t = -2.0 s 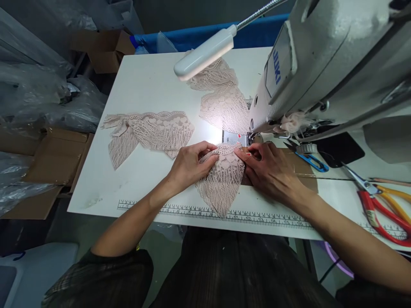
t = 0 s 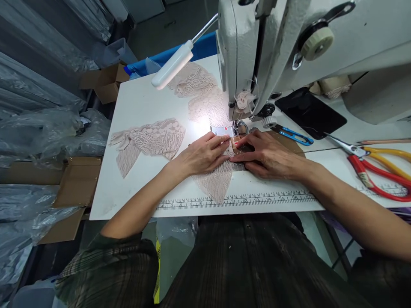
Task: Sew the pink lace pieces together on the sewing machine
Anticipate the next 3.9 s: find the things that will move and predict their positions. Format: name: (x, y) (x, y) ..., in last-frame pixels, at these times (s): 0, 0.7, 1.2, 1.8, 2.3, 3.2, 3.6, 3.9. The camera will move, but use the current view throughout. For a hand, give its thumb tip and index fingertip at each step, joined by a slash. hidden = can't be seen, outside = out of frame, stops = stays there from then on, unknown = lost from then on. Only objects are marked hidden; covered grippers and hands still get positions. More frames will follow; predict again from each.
pink lace piece: (216, 171) (222, 163) (222, 161) (224, 162) (225, 157) (220, 143) (219, 143) (218, 147)
left hand: (227, 158)/(231, 149) (230, 147)/(235, 136) (230, 147)/(236, 136) (233, 149)/(236, 143) (233, 147)/(235, 136) (218, 126)/(220, 118) (227, 167)/(225, 167) (228, 163)/(227, 162)
right hand: (244, 162)/(229, 164) (246, 155)/(234, 152) (246, 153)/(234, 150) (247, 155)/(235, 150) (246, 149)/(236, 143) (255, 145)/(240, 138) (263, 152)/(247, 149) (237, 168)/(233, 159)

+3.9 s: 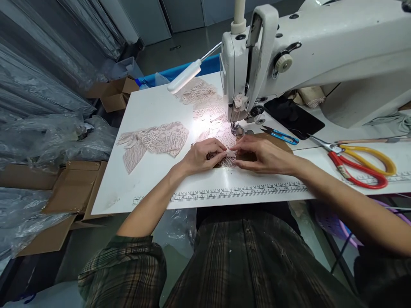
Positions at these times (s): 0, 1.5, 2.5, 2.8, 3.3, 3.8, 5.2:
pink lace piece: (218, 144) (220, 140) (219, 138) (217, 138) (215, 134) (216, 132) (214, 130)
left hand: (227, 158)/(226, 158) (229, 160)/(229, 161) (230, 161)/(230, 166) (229, 161)/(230, 165) (231, 153)/(231, 155) (231, 149)/(232, 152) (233, 153)/(231, 154)
right hand: (235, 161)/(231, 156) (245, 147)/(232, 145) (244, 151)/(233, 151) (244, 152)/(233, 150) (241, 146)/(233, 142) (253, 137)/(245, 137) (246, 148)/(233, 147)

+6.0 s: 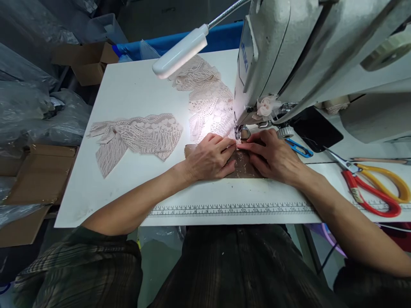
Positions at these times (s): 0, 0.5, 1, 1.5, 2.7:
pink lace piece: (213, 127) (213, 126) (214, 120) (212, 118) (194, 127)
left hand: (235, 160)/(235, 151) (234, 160)/(236, 145) (234, 160)/(235, 142) (235, 160)/(235, 141) (228, 139)/(224, 139)
right hand: (249, 155)/(237, 147) (248, 153)/(239, 146) (247, 151)/(240, 147) (256, 137)/(247, 141) unknown

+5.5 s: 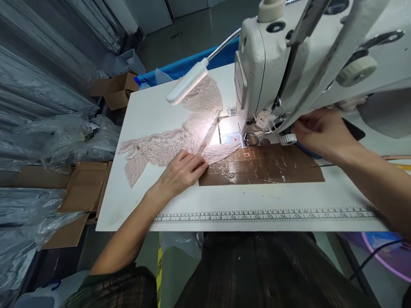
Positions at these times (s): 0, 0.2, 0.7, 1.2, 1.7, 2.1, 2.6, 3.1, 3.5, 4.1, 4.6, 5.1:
pink lace piece: (212, 153) (214, 153) (210, 154) (223, 144) (224, 148) (222, 154) (224, 155) (223, 155) (223, 155) (223, 154) (217, 152) (220, 151)
blue thread snips: hidden hidden hidden (295, 134) (299, 140) (284, 158) (252, 145) (250, 144) (250, 144) (252, 144) (274, 150) (285, 153)
left hand: (198, 164)/(208, 169) (197, 164)/(208, 168) (192, 168)/(208, 151) (218, 149)/(233, 144) (240, 148)/(238, 140) (237, 149)/(236, 138) (240, 150)/(237, 140) (239, 149)/(236, 138) (238, 148)/(237, 138) (237, 152)/(236, 137) (220, 150)/(226, 136) (216, 156)/(227, 143)
right hand: (287, 125)/(278, 129) (292, 135)/(283, 137) (286, 145)/(274, 144) (299, 138)/(288, 131) (303, 150)/(303, 144) (283, 161)/(286, 166) (249, 142)/(252, 155) (245, 144)/(252, 153) (246, 142)/(253, 153) (243, 142)/(250, 152) (273, 146)/(274, 149) (230, 150)/(229, 155)

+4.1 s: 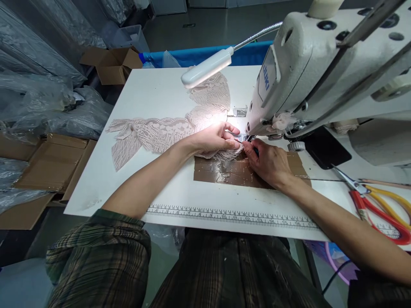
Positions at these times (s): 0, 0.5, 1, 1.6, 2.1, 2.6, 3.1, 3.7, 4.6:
pink lace piece: (222, 152) (218, 148) (221, 148) (215, 142) (215, 143) (221, 133) (212, 125) stops
pink lace piece: (150, 134) (150, 134) (150, 134) (150, 134) (150, 134) (150, 134) (154, 136) (147, 140) (237, 189)
pink lace piece: (207, 116) (207, 116) (207, 116) (207, 116) (205, 116) (215, 117) (213, 110) stops
blue thread snips: (254, 147) (273, 157) (283, 160) (283, 160) (283, 160) (283, 160) (273, 161) (288, 153) (285, 155)
left hand: (238, 151)/(238, 137) (221, 147)/(229, 134) (217, 152)/(229, 141) (208, 134)/(215, 126) (219, 97)/(216, 103) (227, 111)/(225, 112) (178, 124)/(179, 114) (180, 141)/(173, 146) (209, 150)/(209, 146)
right hand: (245, 144)/(248, 155) (273, 152)/(272, 156) (231, 149)/(229, 153) (234, 150)/(237, 152) (234, 155)/(231, 146) (234, 161)/(226, 162) (267, 162)/(261, 155) (282, 154)/(283, 156) (280, 155)/(275, 154)

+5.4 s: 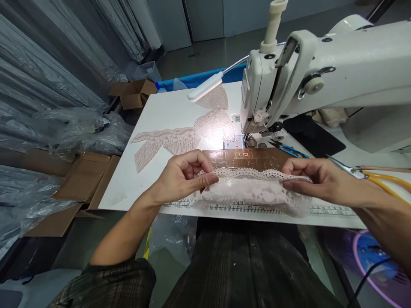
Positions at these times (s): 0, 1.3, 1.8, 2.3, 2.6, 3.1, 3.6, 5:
pink lace piece: (252, 188) (219, 174) (223, 169) (230, 165) (232, 166) (228, 164) (223, 163) (229, 171)
left hand: (223, 176)/(207, 176) (227, 166)/(220, 144) (225, 162)/(219, 148) (223, 163)/(220, 150) (224, 162)/(220, 150) (223, 162)/(218, 149) (223, 160)/(217, 147) (238, 164)/(238, 151)
right hand: (278, 181)/(284, 184) (248, 155)/(246, 152) (249, 164)/(239, 158) (253, 159)/(240, 154) (251, 164)/(238, 163) (251, 173)/(237, 171) (251, 173)/(238, 171) (251, 170)/(241, 167)

